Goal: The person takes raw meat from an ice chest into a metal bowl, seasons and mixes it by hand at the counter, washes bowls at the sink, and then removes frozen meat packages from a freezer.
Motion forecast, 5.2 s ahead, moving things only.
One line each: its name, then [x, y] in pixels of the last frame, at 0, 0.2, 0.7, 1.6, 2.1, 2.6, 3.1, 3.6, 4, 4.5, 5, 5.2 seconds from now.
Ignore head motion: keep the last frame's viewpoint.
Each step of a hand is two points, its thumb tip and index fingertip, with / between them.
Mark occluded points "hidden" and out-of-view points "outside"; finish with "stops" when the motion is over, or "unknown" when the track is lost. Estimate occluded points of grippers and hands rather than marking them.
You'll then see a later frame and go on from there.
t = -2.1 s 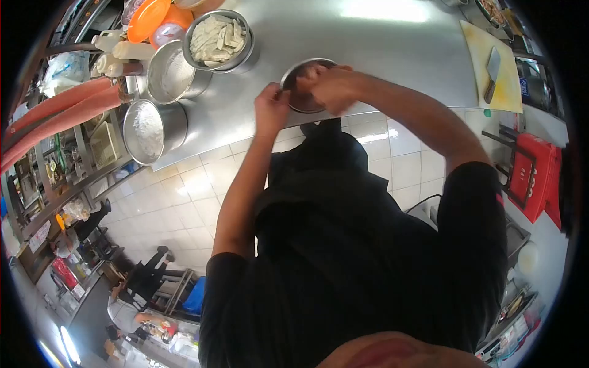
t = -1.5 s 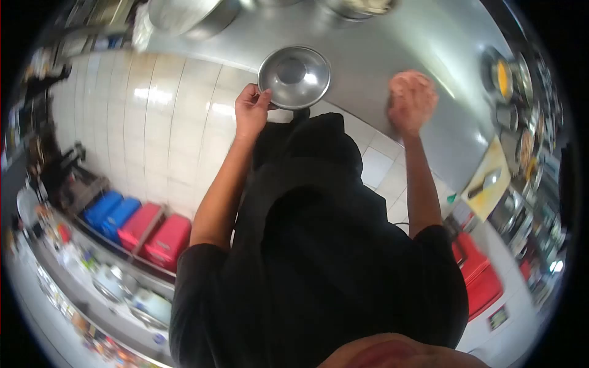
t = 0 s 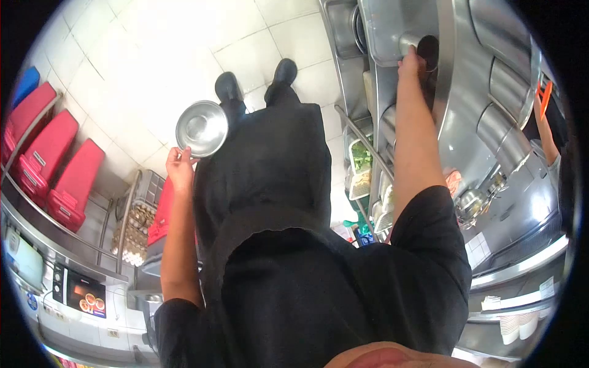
shallow steel mixing bowl: [202, 129] [201, 121] [192, 116] [161, 116] [161, 79] [167, 74] [210, 54] [166, 139] [168, 131] [177, 86] [189, 66] [189, 61]
steel pot of browned food pieces: [420, 49] [412, 47] [446, 120] [491, 111] stops
left hand: [188, 147]/[183, 155] [185, 142]/[181, 149] [171, 142]/[164, 152] [141, 137]/[135, 143] [142, 106]/[137, 105] [157, 86]/[147, 82] [176, 85]/[168, 91] [165, 165]/[161, 167] [166, 155]/[161, 156] [169, 120]/[162, 122] [176, 102]/[169, 105] [178, 97]/[171, 99]
right hand: [411, 45]/[410, 52] [402, 52]/[406, 63] [434, 166]/[443, 171] [500, 270]/[502, 262] [543, 281]/[543, 271] [494, 298]/[494, 296] [523, 248]/[526, 239] unknown

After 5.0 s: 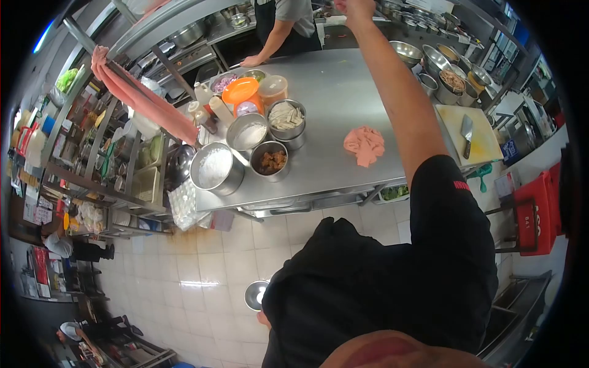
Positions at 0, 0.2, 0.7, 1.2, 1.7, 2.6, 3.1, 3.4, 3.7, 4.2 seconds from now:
shallow steel mixing bowl: [259, 295] [256, 294] [254, 287] [269, 280] [319, 278] [442, 247] [476, 218] [496, 211] [510, 209] [524, 200]
left hand: [270, 307]/[268, 309] [268, 305]/[266, 307] [263, 298]/[261, 300] [266, 293]/[262, 296] [308, 288]/[304, 291] [435, 250]/[434, 251] [471, 216]/[471, 216] [493, 208]/[493, 207] [507, 206]/[507, 205] [522, 197]/[522, 196]
right hand: outside outside outside [397, 276]/[400, 272] [406, 288]/[408, 287] [482, 268]/[481, 265] [460, 321]/[459, 322] [456, 304]/[456, 304] [499, 273]/[497, 276] [532, 231]/[531, 230]

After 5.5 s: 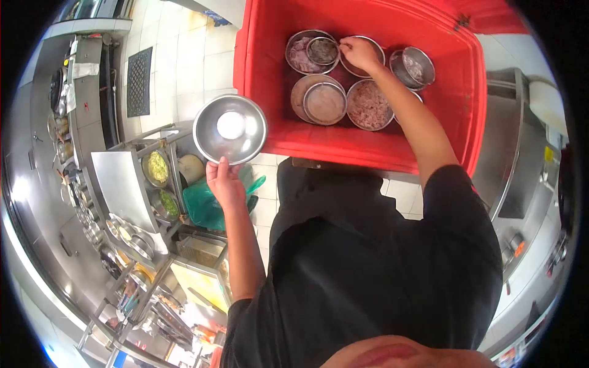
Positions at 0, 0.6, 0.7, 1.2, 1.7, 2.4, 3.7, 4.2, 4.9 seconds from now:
shallow steel mixing bowl: [230, 130] [246, 111] [246, 110] [247, 111] [247, 112] [268, 107] [227, 114] [211, 136] [199, 197]
small steel bowl of grey shrimp: [322, 52] [317, 54] [322, 55] [375, 101] [364, 104] stops
handful of raw meat pieces: hidden hidden hidden hidden hidden hidden hidden [289, 55] [192, 195]
left hand: [222, 159]/[222, 161] [237, 138]/[234, 134] [237, 137]/[235, 134] [235, 137]/[234, 135] [236, 136]/[234, 134] [251, 131]/[249, 136] [220, 143]/[220, 146] [210, 163]/[210, 168] [207, 209]/[210, 214]
right hand: [342, 45]/[341, 41] [324, 48]/[322, 41] [333, 49]/[333, 43] [387, 92]/[387, 90] [356, 62]/[355, 57] [303, 72]/[300, 70] [302, 75]/[301, 74] [289, 54]/[281, 52] [183, 195]/[170, 181]

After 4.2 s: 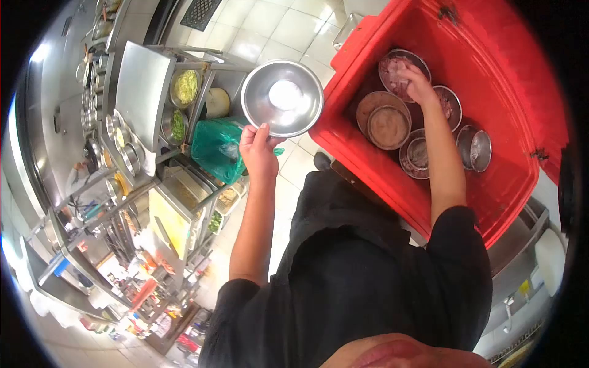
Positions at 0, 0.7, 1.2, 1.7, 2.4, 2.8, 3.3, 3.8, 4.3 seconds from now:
shallow steel mixing bowl: [283, 98] [229, 151] [233, 149] [239, 137] [244, 143] [241, 151] [238, 148] [226, 177] [215, 200]
handful of raw meat pieces: [399, 71] [224, 146] [233, 146] [240, 133] [246, 138] [243, 146] [240, 145] [231, 178] [219, 198]
handful of raw meat pieces: hidden hidden hidden hidden hidden hidden [409, 54] [215, 169] [201, 201]
left hand: [264, 125]/[262, 131] [228, 166]/[228, 173] [233, 166]/[233, 171] [235, 157]/[235, 160] [240, 162]/[240, 166] [238, 170]/[237, 174] [236, 167]/[235, 173] [228, 190]/[229, 198] [222, 209]/[224, 215]
right hand: [400, 70]/[391, 63] [216, 143]/[207, 119] [389, 16]/[389, 18] [392, 79]/[397, 77] [391, 80]/[394, 77] [387, 80]/[387, 76] [428, 43]/[405, 33] [217, 175]/[206, 166] [201, 198]/[190, 198]

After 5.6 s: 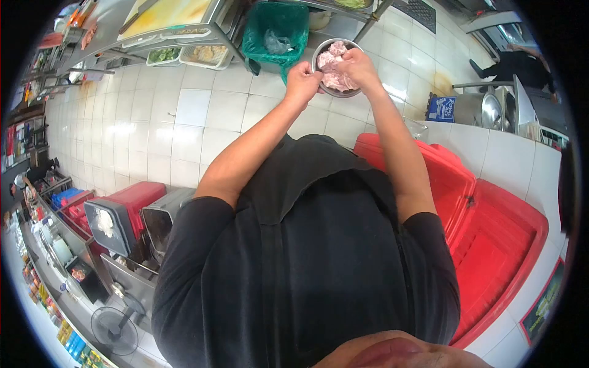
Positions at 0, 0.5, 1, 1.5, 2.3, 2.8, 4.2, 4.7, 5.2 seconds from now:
shallow steel mixing bowl: [339, 68] [298, 73] [202, 61] [136, 78] [77, 96] [69, 80] hidden hidden hidden
handful of raw meat pieces: [332, 58] [287, 73] [204, 57] [132, 80] [77, 97] [69, 83] hidden hidden hidden
left hand: [322, 74]/[317, 76] [284, 79]/[279, 82] [193, 73]/[190, 78] [135, 88]/[132, 94] [78, 104]/[78, 107] [68, 88]/[67, 90] unknown
right hand: [338, 64]/[344, 60] [293, 82]/[290, 64] [203, 51]/[203, 42] [139, 82]/[130, 74] [70, 80]/[70, 82] [63, 81]/[64, 80] [61, 46]/[65, 43] [60, 48]/[63, 45] [60, 49]/[62, 47]

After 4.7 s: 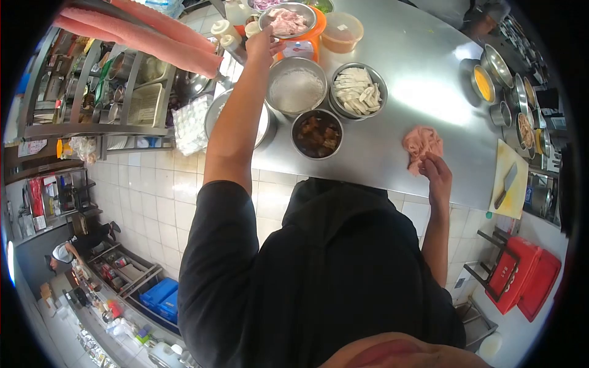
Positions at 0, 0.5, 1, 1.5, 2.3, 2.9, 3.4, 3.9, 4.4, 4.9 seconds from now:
shallow steel mixing bowl: [287, 20] [288, 21] [304, 27] [354, 74] [429, 94] [426, 94] [423, 95] [343, 39] [230, 79] [205, 127]
handful of raw meat pieces: [287, 21] [287, 22] [303, 28] [351, 74] [429, 94] [425, 95] [422, 96] [342, 41] [232, 81] [206, 129]
left hand: [271, 27]/[271, 33] [273, 31]/[273, 33] [290, 42]/[288, 44] [332, 87]/[326, 97] [404, 97]/[402, 90] unknown
right hand: [429, 161]/[426, 154] [423, 161]/[420, 155] [420, 102]/[421, 87] [374, 68]/[366, 55] unknown

